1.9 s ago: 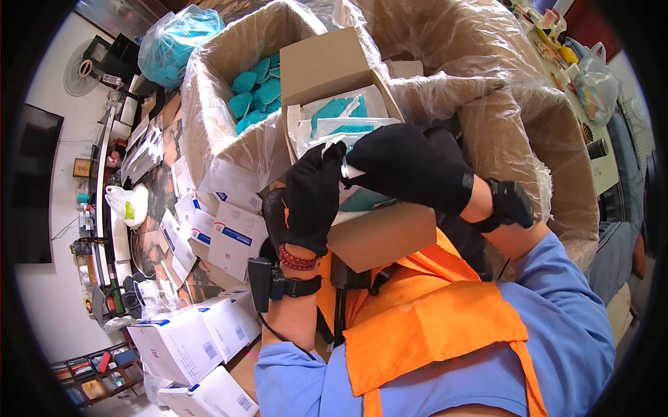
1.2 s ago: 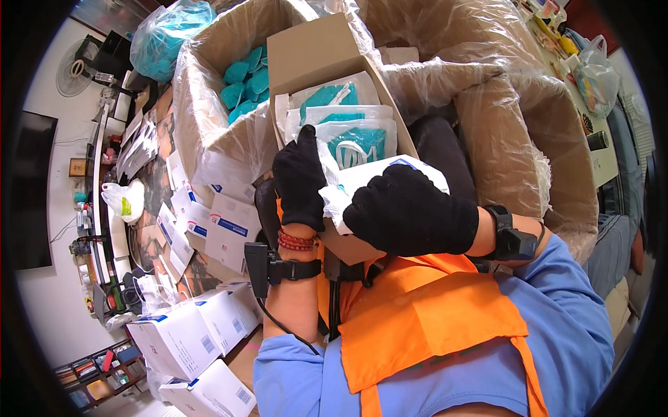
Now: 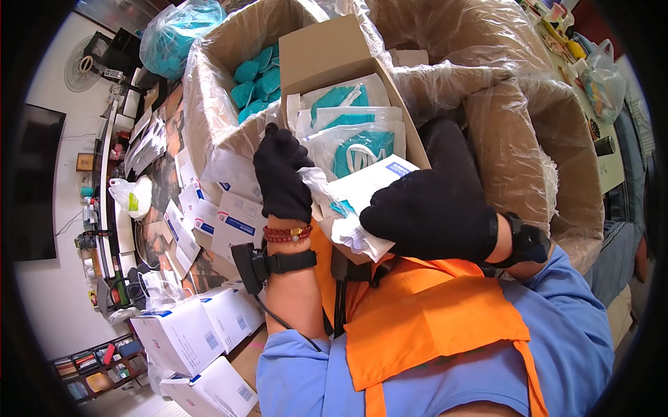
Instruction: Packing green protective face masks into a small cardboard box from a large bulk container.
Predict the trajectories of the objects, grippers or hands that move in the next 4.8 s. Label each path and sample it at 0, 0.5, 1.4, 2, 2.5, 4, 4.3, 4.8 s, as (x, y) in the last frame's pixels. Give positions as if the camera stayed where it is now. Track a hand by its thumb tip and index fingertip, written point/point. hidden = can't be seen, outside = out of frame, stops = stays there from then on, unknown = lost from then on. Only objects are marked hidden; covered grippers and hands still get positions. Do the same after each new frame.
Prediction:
white mask packet: (363, 198) (347, 109) hidden hidden hidden hidden hidden hidden
bunch of white and clear mask packets: (357, 144) (357, 144) (373, 170) (365, 138) (357, 148) (367, 157) (363, 156) (371, 137)
green face mask: hidden hidden hidden (356, 140) (352, 149) (367, 168) (361, 169) (370, 146)
left hand: (273, 128)/(282, 138) (326, 133)/(297, 98) (366, 176)/(360, 138) (345, 167)/(327, 132) (322, 141)/(304, 121) (339, 130)/(337, 134) (324, 133)/(326, 136) (233, 146)/(259, 123)
right hand: (381, 246)/(377, 222) (373, 136)/(358, 78) (400, 165)/(375, 125) (404, 132)/(404, 85) (399, 107)/(385, 100) (394, 137)/(380, 117) (386, 150)/(383, 122) (422, 126)/(423, 113)

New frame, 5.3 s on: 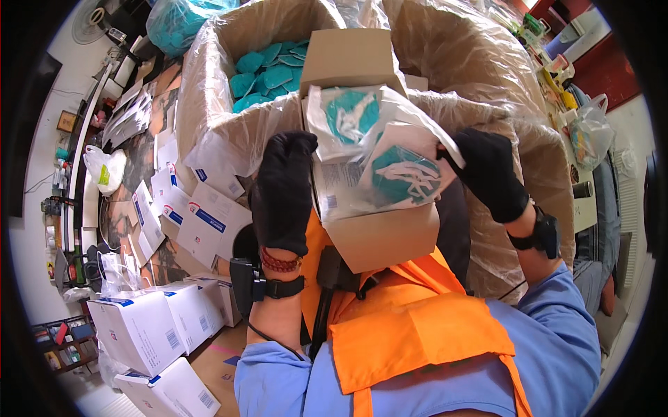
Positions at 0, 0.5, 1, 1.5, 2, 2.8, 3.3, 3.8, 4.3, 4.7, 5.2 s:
bunch of white and clear mask packets: (402, 162) (420, 138) (418, 136) (408, 152) (421, 131) (449, 139) (416, 163) (445, 148) (453, 127) (428, 137) (418, 155)
green face mask: (403, 175) (416, 149) (428, 144) (407, 166) (420, 137) (393, 187) (393, 187) (393, 187) (393, 187) hidden hidden
green face mask: hidden hidden hidden hidden hidden (455, 84) (413, 113) (420, 143) (370, 145) (369, 132) (369, 132)
left hand: (300, 146)/(305, 142) (368, 174)/(362, 153) (399, 185)/(385, 144) (388, 191)/(387, 155) (391, 179)/(381, 159) (402, 155)/(390, 126) (374, 157)/(386, 137) (408, 160)/(401, 153) (355, 173)/(342, 143) (404, 177)/(394, 149) (383, 194)/(384, 177)
right hand: (453, 156)/(454, 150) (476, 119)/(474, 120) (454, 126)/(455, 128) (447, 137)/(449, 136) (467, 122)/(465, 123) (503, 141)/(504, 112) (471, 132)/(464, 132) (454, 148)/(463, 113) (495, 130)/(498, 106) (478, 122)/(470, 112) (452, 146)/(454, 145)

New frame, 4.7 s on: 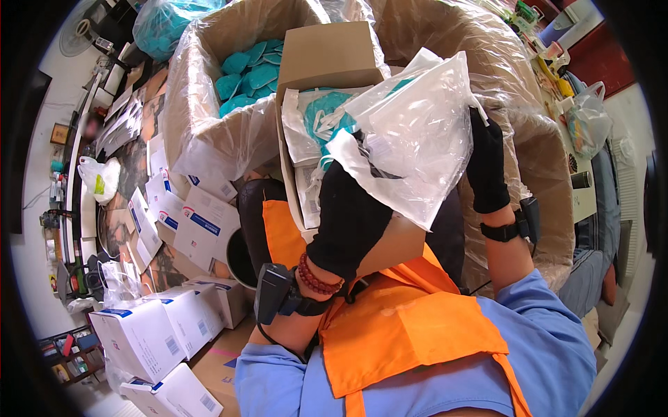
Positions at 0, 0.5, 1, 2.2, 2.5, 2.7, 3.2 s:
bunch of white and clear mask packets: (412, 136) (402, 155) (428, 139) (420, 136) (418, 138) (413, 144) (412, 142)
green face mask: hidden (376, 119) (402, 124) (399, 144) (395, 141) (391, 156) (383, 151)
left hand: (387, 180)/(374, 151) (368, 197)/(369, 178) (377, 160)/(361, 138) (382, 164)/(372, 139) (374, 167)/(368, 145) (374, 167)/(368, 145) (373, 172)/(364, 153)
right hand: (467, 116)/(458, 106) (437, 144)/(441, 142) (474, 128)/(468, 118) (455, 136)/(452, 119) (453, 135)/(442, 122) (454, 133)/(437, 131) (463, 130)/(451, 122)

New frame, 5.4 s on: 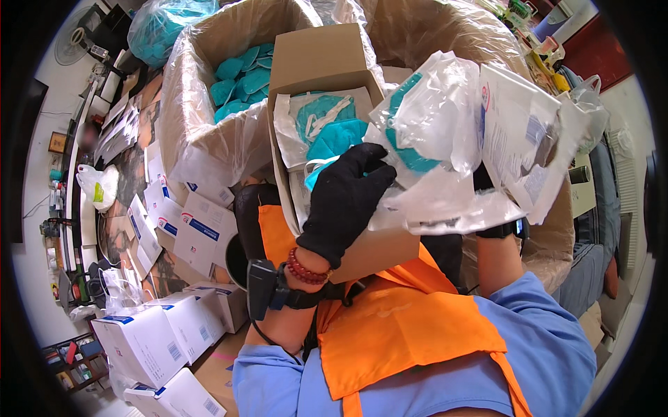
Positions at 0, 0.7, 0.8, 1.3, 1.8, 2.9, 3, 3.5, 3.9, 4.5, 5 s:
bunch of white and clear mask packets: (454, 141) (434, 166) (430, 167) (488, 138) (503, 95) (405, 67) stops
white and clear mask wrapper: (322, 117) (322, 117) (322, 117) (322, 117) (322, 117) (320, 127) (322, 130) (346, 156) (347, 161) (359, 172) (357, 166)
green face mask: (407, 130) (387, 193) (382, 204) (368, 140) (384, 173) (380, 184) stops
green face mask: (324, 115) (324, 115) (324, 115) (324, 115) (324, 115) (331, 128) (332, 130) (351, 155) (349, 157) (362, 168) (357, 173)
left hand: (399, 171)/(396, 156) (379, 160)/(357, 136) (378, 161)/(355, 134) (325, 161)/(319, 147) (346, 187)/(334, 161) (290, 173)/(283, 154) (291, 174)/(283, 154) (313, 177)/(303, 158) (338, 192)/(332, 173) (347, 190)/(339, 164) (322, 181)/(318, 154)
right hand: (515, 132)/(523, 118) (453, 148)/(465, 129) (443, 137)/(454, 118) (486, 157)/(498, 140) (486, 122)/(497, 105) (350, 124)/(344, 94) (354, 130)/(347, 99) (384, 153)/(377, 128) (388, 153)/(382, 134) (394, 158)/(387, 142) (397, 158)/(392, 147)

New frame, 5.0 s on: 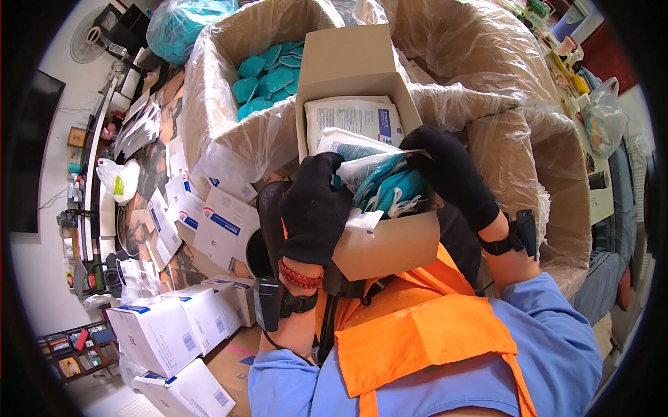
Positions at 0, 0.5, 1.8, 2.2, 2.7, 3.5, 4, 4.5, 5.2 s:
white and clear mask wrapper: (374, 169) (373, 172) (415, 138) (457, 115) (452, 170) (466, 49) (432, 68) stops
white and clear mask wrapper: (350, 144) (355, 145) (396, 75) (444, 57) (418, 115) (365, 141) (382, 167) (409, 231) (399, 232)
green face mask: (374, 175) (370, 175) (390, 140) (356, 148) (384, 146) stops
green face mask: hidden hidden (404, 85) (452, 64) (424, 120) (366, 144) (386, 170) (406, 234) (370, 222)
left hand: (339, 183)/(335, 157) (338, 177)/(336, 163) (361, 174)/(353, 175) (335, 173)/(324, 187) (384, 155)/(371, 138) (308, 166)/(300, 153) (322, 175)/(334, 177) (368, 192)/(366, 194) (338, 159)/(338, 157)
right hand: (412, 160)/(407, 149) (416, 156)/(415, 143) (460, 116)/(456, 104) (501, 101)/(499, 94) (480, 122)/(474, 113) (499, 98)/(497, 92) (454, 88)/(448, 67) (384, 204)/(386, 187) (414, 272)/(423, 255)

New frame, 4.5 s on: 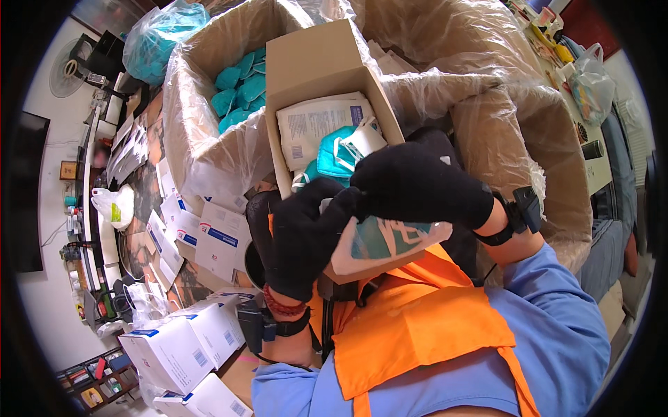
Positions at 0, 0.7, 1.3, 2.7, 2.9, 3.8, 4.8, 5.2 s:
white and clear mask wrapper: (391, 231) (380, 235) (381, 188) (370, 131) (418, 91) (443, 19) hidden hidden
green face mask: (388, 236) (349, 228) (379, 186) (368, 142) (332, 134) (353, 223) (306, 180) (328, 173)
left hand: (344, 197)/(343, 199) (312, 166)/(313, 163) (350, 182)/(347, 174) (339, 181)/(335, 158) (324, 171)/(318, 162) (330, 247)/(333, 227) (274, 184)/(270, 172) (291, 168)/(280, 159)
right hand: (362, 208)/(362, 190) (395, 277)/(402, 260) (409, 182)/(424, 172) (411, 136)/(402, 127) (452, 95)/(444, 92) (438, 46)/(456, 32) (394, 172)/(377, 151) (362, 195)/(342, 130)

